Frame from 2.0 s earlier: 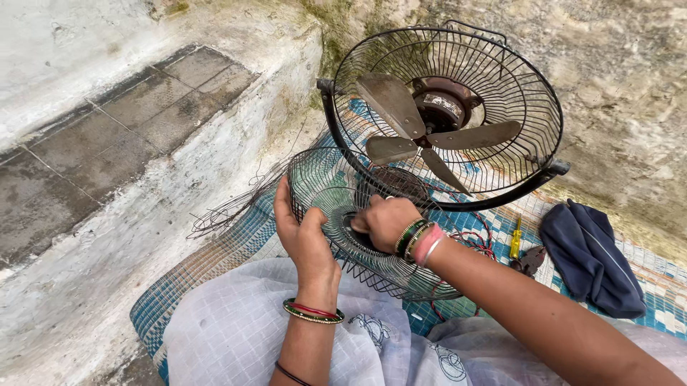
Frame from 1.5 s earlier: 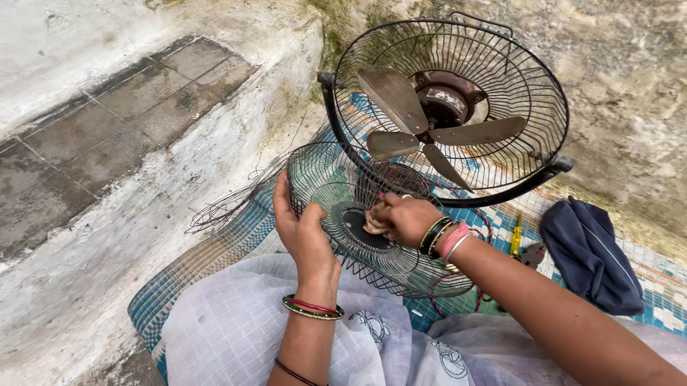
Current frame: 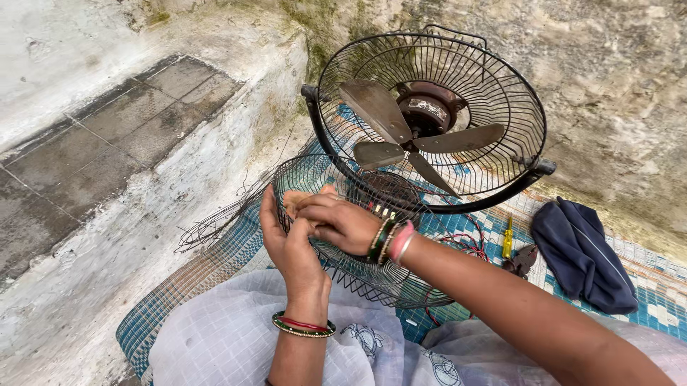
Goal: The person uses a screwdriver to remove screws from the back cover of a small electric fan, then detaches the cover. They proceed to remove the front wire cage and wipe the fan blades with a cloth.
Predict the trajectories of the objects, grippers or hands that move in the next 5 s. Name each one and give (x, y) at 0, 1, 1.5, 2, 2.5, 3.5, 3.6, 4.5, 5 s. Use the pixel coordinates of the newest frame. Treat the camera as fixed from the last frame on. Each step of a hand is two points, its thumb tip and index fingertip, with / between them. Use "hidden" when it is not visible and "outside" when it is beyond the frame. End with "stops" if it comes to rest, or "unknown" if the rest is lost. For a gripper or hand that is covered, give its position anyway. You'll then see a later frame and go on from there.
tan cleaning cloth: (296, 202) (408, 243) (427, 255) (424, 228) (414, 134) (416, 232) (394, 146) (412, 242) (406, 196)
right hand: (319, 229)/(301, 211) (415, 251)/(409, 240) (438, 276)/(437, 252) (430, 219)/(414, 196) (447, 157)/(435, 136) (428, 236)/(409, 226) (437, 169)/(420, 155) (401, 236)/(414, 230) (427, 201)/(418, 198)

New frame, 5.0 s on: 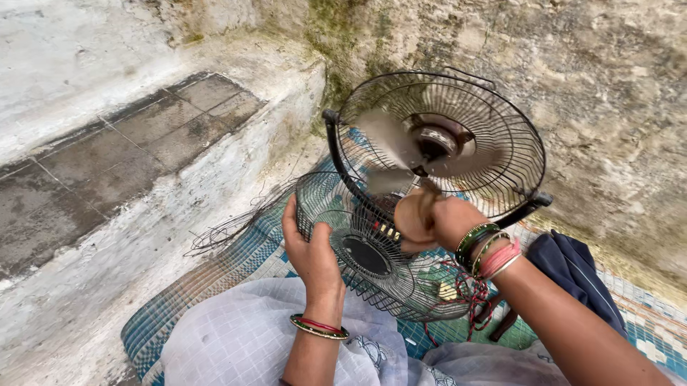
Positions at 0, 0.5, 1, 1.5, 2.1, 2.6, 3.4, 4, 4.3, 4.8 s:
black wire front fan cage: (367, 252) (367, 253) (367, 254) (366, 257) (355, 262) stops
small black electric fan: (434, 153) (434, 154) (433, 156) (436, 158) (457, 153) (443, 157) (459, 168) (435, 161) stops
tan cleaning cloth: (415, 217) (418, 194) (433, 228) (428, 211) (463, 213) (505, 294) (494, 283) stops
left hand: (323, 224)/(297, 196) (321, 225)/(296, 197) (322, 225)/(294, 197) (322, 225)/(294, 197) (487, 158)/(430, 102) (447, 130)/(414, 132) (426, 172)/(403, 160) (363, 146)/(371, 165) (356, 152)/(379, 177) (394, 157)/(391, 159)
right hand: (434, 223)/(426, 219) (437, 197)/(423, 172) (441, 209)/(433, 189) (456, 200)/(451, 176) (458, 201)/(451, 174) (499, 253)/(494, 250) (514, 220)/(516, 208) (485, 215)/(484, 193) (495, 204)/(492, 184) (509, 200)/(497, 185)

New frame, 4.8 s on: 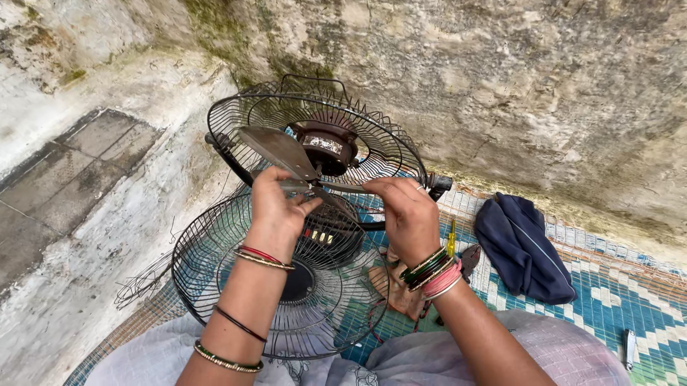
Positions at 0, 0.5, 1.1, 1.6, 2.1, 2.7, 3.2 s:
yellow screwdriver: (451, 240) (451, 240) (454, 233) (501, 173) (370, 148) (325, 161) (327, 162)
left hand: (286, 165)/(294, 163) (306, 147)/(284, 162) (303, 148)/(293, 153) (308, 152)/(295, 161) (313, 153)/(300, 162) (305, 154)/(300, 164) (305, 155)/(299, 165)
right hand: (384, 194)/(366, 183) (482, 194)/(474, 199) (451, 250)/(456, 252) (501, 187)/(515, 191) (412, 151)/(401, 138) (344, 150)/(339, 148) (343, 148)/(343, 150)

